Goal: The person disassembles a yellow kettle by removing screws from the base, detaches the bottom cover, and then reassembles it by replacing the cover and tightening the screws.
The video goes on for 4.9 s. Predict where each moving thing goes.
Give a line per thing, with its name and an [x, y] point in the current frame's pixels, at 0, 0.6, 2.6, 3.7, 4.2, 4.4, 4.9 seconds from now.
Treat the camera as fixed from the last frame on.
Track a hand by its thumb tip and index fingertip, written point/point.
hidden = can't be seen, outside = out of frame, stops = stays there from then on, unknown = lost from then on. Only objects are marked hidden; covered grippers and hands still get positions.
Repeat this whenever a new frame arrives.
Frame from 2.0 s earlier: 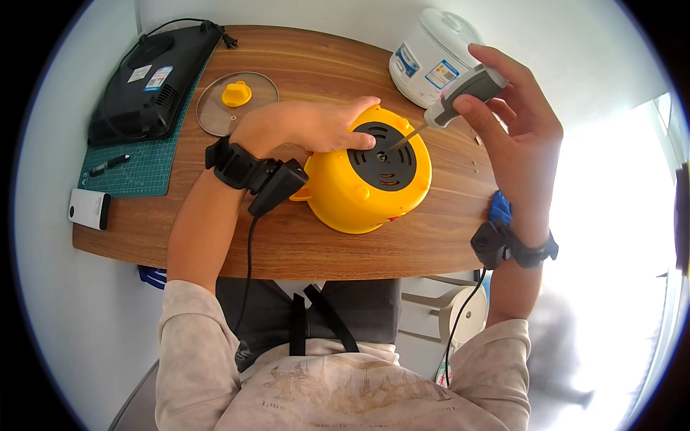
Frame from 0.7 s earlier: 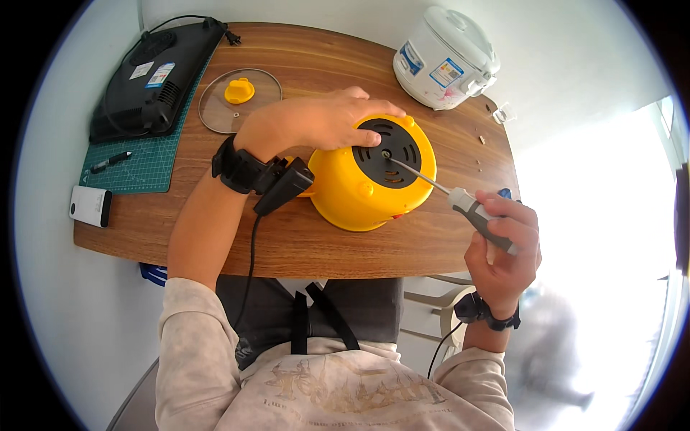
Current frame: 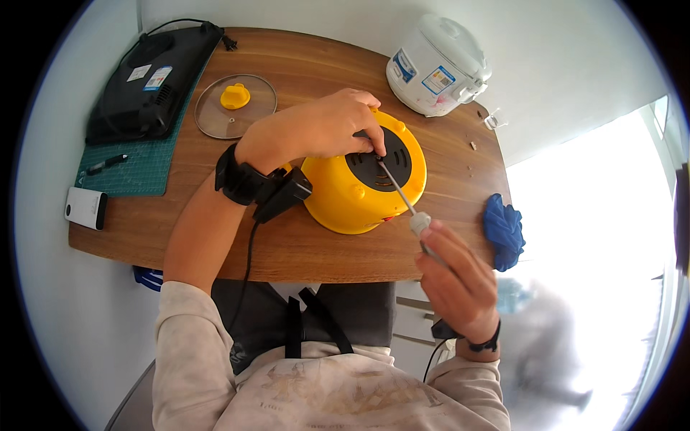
gray and white screwdriver: [419, 223] [406, 237] [456, 188] [444, 110] [442, 112] [444, 109] [436, 112]
right hand: [430, 267]/[427, 257] [404, 277]/[398, 267] [468, 211]/[509, 186] [467, 101]/[480, 54] [460, 104]/[475, 51] [463, 99]/[478, 50] [452, 100]/[464, 44]

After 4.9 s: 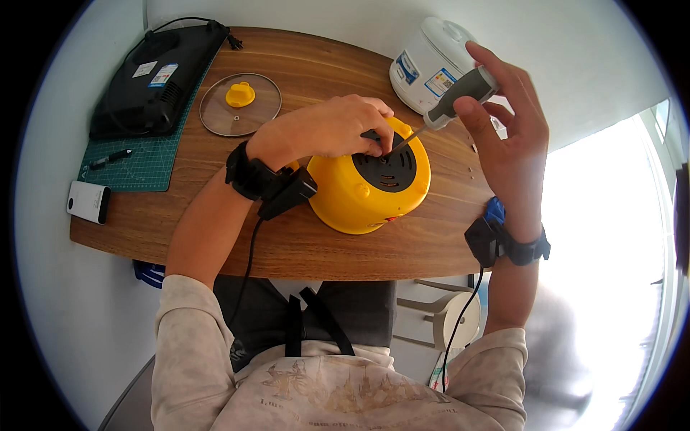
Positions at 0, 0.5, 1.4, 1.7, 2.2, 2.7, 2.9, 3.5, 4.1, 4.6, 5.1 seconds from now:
gray and white screwdriver: [441, 113] [444, 115] [446, 116] [449, 117] [455, 124] [475, 143] [472, 168] [432, 213] [418, 236] [428, 231] [455, 209]
right hand: [456, 102]/[469, 48] [467, 100]/[481, 60] [463, 106]/[485, 70] [467, 110]/[489, 63] [471, 119]/[486, 72] [493, 159]/[519, 120] [488, 186]/[522, 153] [445, 246]/[450, 241] [413, 268]/[423, 273] [429, 260]/[454, 249] [465, 234]/[486, 223]

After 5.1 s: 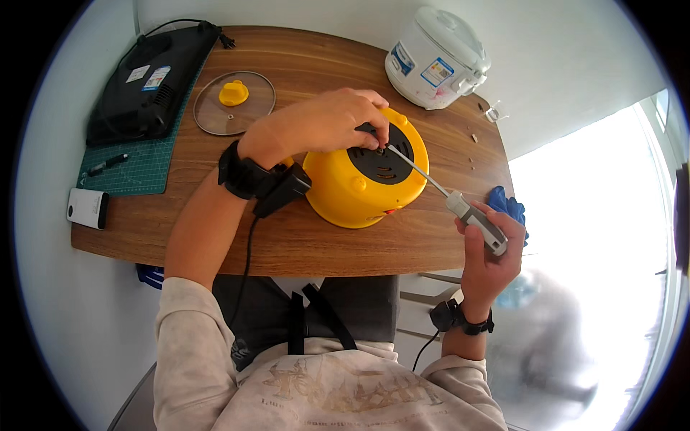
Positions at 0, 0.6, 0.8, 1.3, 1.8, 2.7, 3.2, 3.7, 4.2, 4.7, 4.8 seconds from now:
gray and white screwdriver: [455, 201] [460, 193] [460, 191] [455, 142] [453, 127] [432, 106] [438, 115] [439, 99] stops
right hand: [466, 227]/[488, 215] [478, 207]/[494, 200] [478, 204]/[496, 197] [473, 123]/[496, 123] [472, 94]/[491, 99] [430, 96]/[452, 69] [430, 96]/[457, 82] [446, 83]/[461, 49] [452, 79]/[460, 36] [457, 76]/[471, 44] [457, 78]/[473, 44]

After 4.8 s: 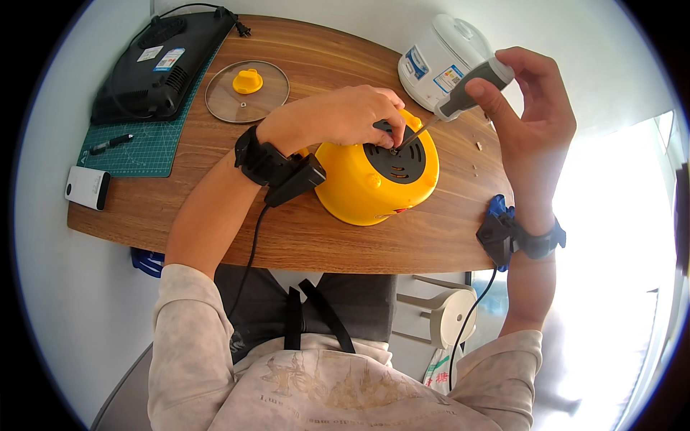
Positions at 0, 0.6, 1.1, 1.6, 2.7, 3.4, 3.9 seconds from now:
gray and white screwdriver: [453, 103] [455, 103] [458, 105] [461, 115] [488, 125] [458, 136] [449, 136]
right hand: [476, 85]/[495, 54] [478, 86]/[501, 55] [482, 89]/[498, 57] [490, 111]/[502, 69] [509, 144]/[509, 135] [482, 150]/[480, 145] [476, 150]/[475, 144]

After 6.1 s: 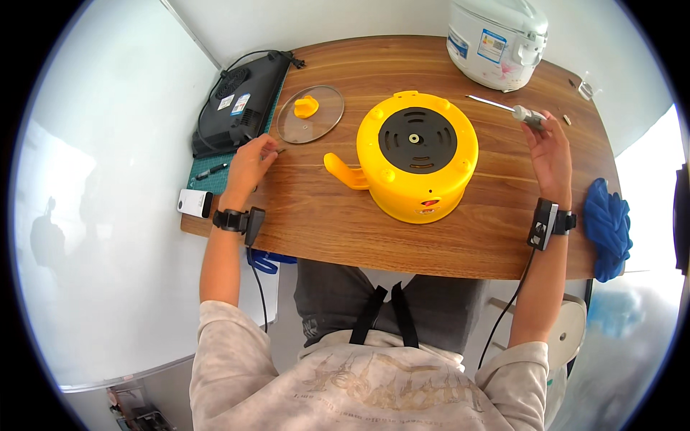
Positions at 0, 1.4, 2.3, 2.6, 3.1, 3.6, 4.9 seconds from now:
small metal washer: [414, 138] [406, 139] [294, 114] [267, 147] stops
left hand: [274, 152]/[273, 146] [407, 138]/[404, 131] [293, 112]/[286, 116] [265, 144]/[261, 144] [268, 146]/[264, 145] stops

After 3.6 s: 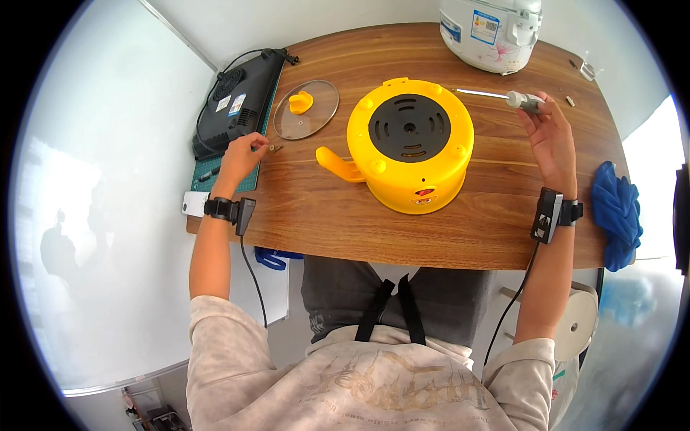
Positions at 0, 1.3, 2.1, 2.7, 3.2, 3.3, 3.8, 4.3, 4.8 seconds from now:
gray and white screwdriver: [508, 98] hidden [508, 99] [509, 100] [512, 100] [514, 100] [534, 91] [494, 112] [497, 121]
black pen: [210, 173] [210, 173] [210, 173] [210, 173] [210, 173] [210, 173] [210, 173] [219, 158] [232, 168]
left hand: [266, 145]/[264, 142] [265, 147]/[263, 145] [270, 147]/[268, 144] [263, 148]/[262, 145] [257, 154]/[254, 152] [256, 153]/[255, 151] [215, 169]/[215, 162] [220, 162]/[223, 155] [259, 169]/[257, 162]

